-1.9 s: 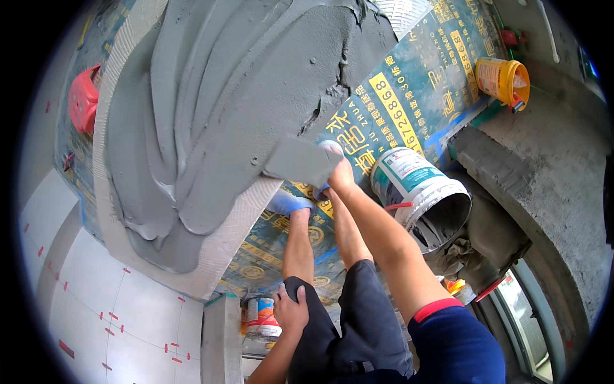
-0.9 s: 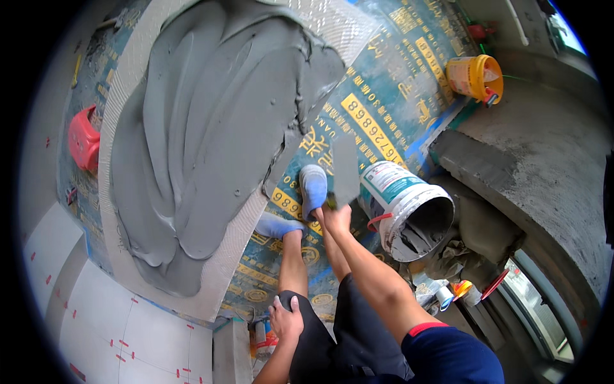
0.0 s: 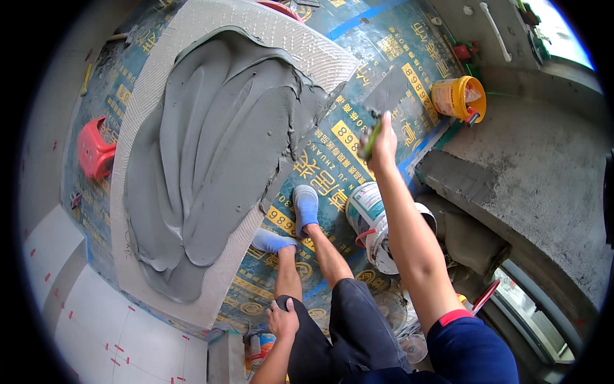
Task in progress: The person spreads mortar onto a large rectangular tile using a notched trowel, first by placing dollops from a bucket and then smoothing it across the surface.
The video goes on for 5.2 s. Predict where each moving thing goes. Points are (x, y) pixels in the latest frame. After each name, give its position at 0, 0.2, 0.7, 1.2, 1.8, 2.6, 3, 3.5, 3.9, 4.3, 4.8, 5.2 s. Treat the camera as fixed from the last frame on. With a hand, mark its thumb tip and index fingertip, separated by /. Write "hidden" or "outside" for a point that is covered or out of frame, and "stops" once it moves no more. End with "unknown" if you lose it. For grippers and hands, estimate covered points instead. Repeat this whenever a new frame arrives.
steel trowel with yellow-green handle: (381, 108) (312, 169) (394, 99) (382, 54) (302, 167) (234, 58) (295, 76) (194, 124) (239, 117) (245, 0) (239, 11) outside
left hand: (290, 301)/(272, 303) (293, 299)/(274, 300) (292, 299)/(274, 301) (296, 298)/(279, 300) (299, 298)/(281, 299) (289, 300)/(272, 299) (280, 296)/(264, 296) (288, 280)/(269, 284) (306, 276)/(284, 283) stops
right hand: (386, 116)/(372, 128) (331, 201)/(342, 195) (390, 122)/(397, 129) (385, 68)/(388, 83) (333, 197)/(341, 183) (243, 81)/(268, 74) (308, 71)/(296, 86) (222, 133)/(235, 113) (265, 115)/(282, 106) (262, 7)/(284, 7) outside/(282, 15) outside/(284, 11)

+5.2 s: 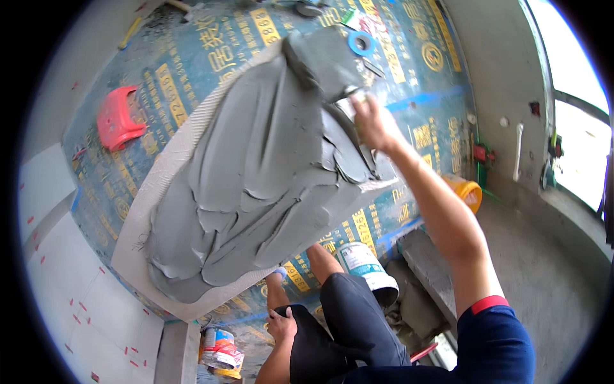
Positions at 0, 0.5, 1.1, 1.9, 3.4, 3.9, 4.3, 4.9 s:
steel trowel with yellow-green handle: (336, 73) (361, 194) (414, 192) (356, 196) (294, 253) (334, 154) (365, 129) (388, 177)
left hand: (290, 309)/(268, 310) (284, 307)/(262, 308) (280, 306)/(259, 306) (283, 304)/(262, 304) (269, 307)/(251, 305) (272, 306)/(253, 305) (282, 304)/(262, 305) (284, 305)/(263, 306)
right hand: (353, 96)/(360, 108) (366, 219)/(363, 220) (403, 208)/(399, 216) (365, 233)/(368, 233) (313, 281)/(322, 270) (342, 181)/(348, 191) (355, 167)/(361, 168) (374, 188)/(370, 195)

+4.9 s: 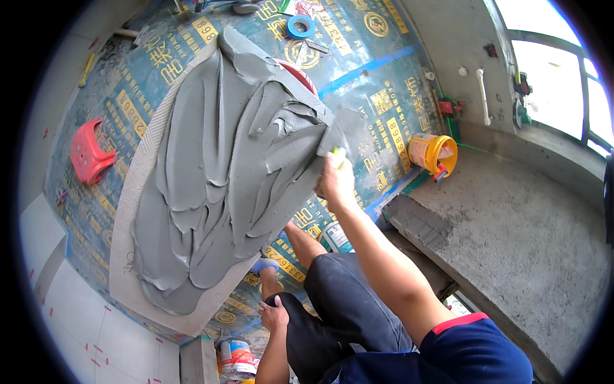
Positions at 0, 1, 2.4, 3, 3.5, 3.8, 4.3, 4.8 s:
steel trowel with yellow-green handle: (341, 139) (342, 145) (181, 70) (215, 25) (173, 90) (173, 174) (153, 224) (176, 235)
left hand: (277, 298)/(258, 304) (282, 297)/(262, 303) (295, 300)/(278, 309) (301, 299)/(284, 308) (300, 296)/(284, 307) (298, 299)/(285, 309) (284, 303)/(273, 311) (272, 308)/(261, 311)
right hand: (328, 153)/(327, 162) (341, 163)/(335, 173) (192, 68)/(203, 87) (227, 37)/(248, 29) (190, 86)/(209, 85) (197, 201)/(209, 190) (182, 242)/(179, 222) (199, 245)/(204, 229)

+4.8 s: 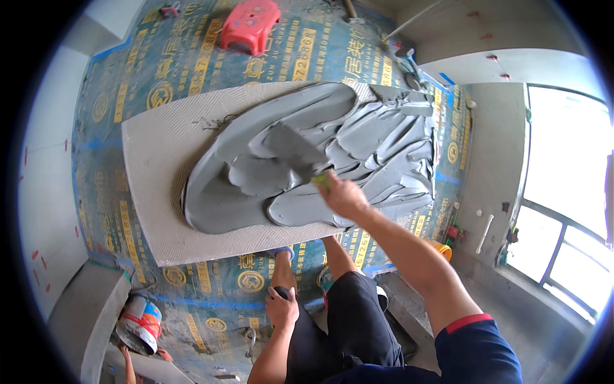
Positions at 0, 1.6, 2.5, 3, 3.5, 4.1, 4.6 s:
steel trowel with yellow-green handle: (300, 156) (399, 124) (286, 209) (332, 221) (420, 220) (398, 226) (434, 216)
left hand: (290, 291)/(267, 289) (312, 289)/(286, 289) (271, 291)/(246, 285) (270, 300)/(249, 290) stops
right hand: (322, 182)/(333, 176) (413, 138)/(400, 148) (302, 238)/(309, 237) (335, 250)/(334, 250) (414, 237)/(418, 238) (397, 241)/(383, 243) (433, 226)/(423, 233)

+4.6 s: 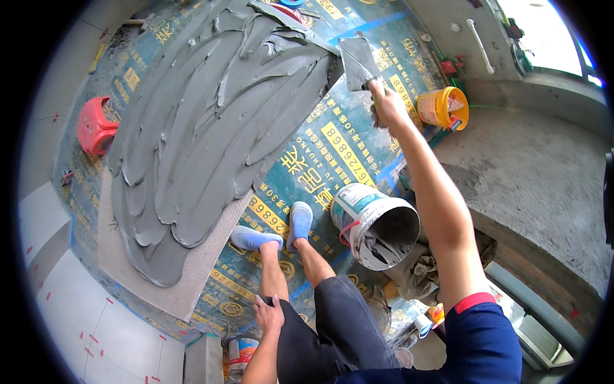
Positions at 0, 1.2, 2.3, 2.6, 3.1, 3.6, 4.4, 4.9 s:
steel trowel with yellow-green handle: (362, 71) (276, 226) (215, 263) (211, 208) (167, 255) (164, 224) (168, 264) (131, 178)
left hand: (276, 297)/(254, 297) (300, 302)/(281, 307) (286, 305)/(266, 306) (281, 304)/(265, 305) (279, 306)/(263, 306) (280, 304)/(266, 306) (269, 299)/(255, 303) (262, 292)/(250, 299)
right hand: (371, 84)/(371, 102) (313, 222)/(312, 210) (237, 276)/(253, 276) (226, 230)/(239, 234) (184, 256)/(185, 241) (176, 226)/(175, 206) (173, 266)/(180, 250) (135, 178)/(153, 183)

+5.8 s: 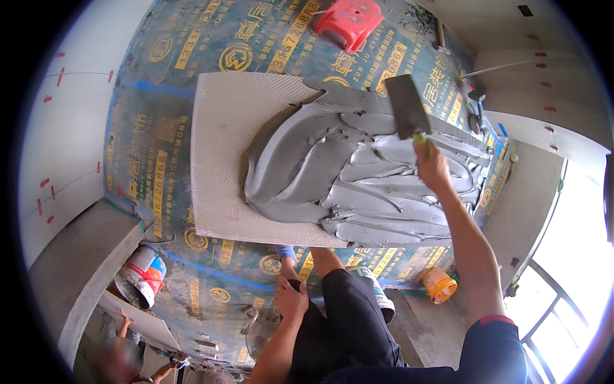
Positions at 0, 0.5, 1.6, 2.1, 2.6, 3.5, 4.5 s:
steel trowel with yellow-green handle: (410, 113) (381, 85) (266, 189) (264, 220) (309, 236) (260, 247) (332, 235)
left hand: (305, 283)/(281, 278) (276, 285)/(254, 277) (237, 270)/(219, 252) (234, 270)/(217, 251) (235, 275)/(220, 255) (231, 271)/(216, 250) (234, 279)/(220, 257)
right hand: (415, 142)/(421, 141) (373, 105)/(377, 108) (281, 229)/(293, 218) (265, 253)/(272, 252) (298, 269)/(301, 267) (255, 282)/(264, 279) (315, 268)/(323, 265)

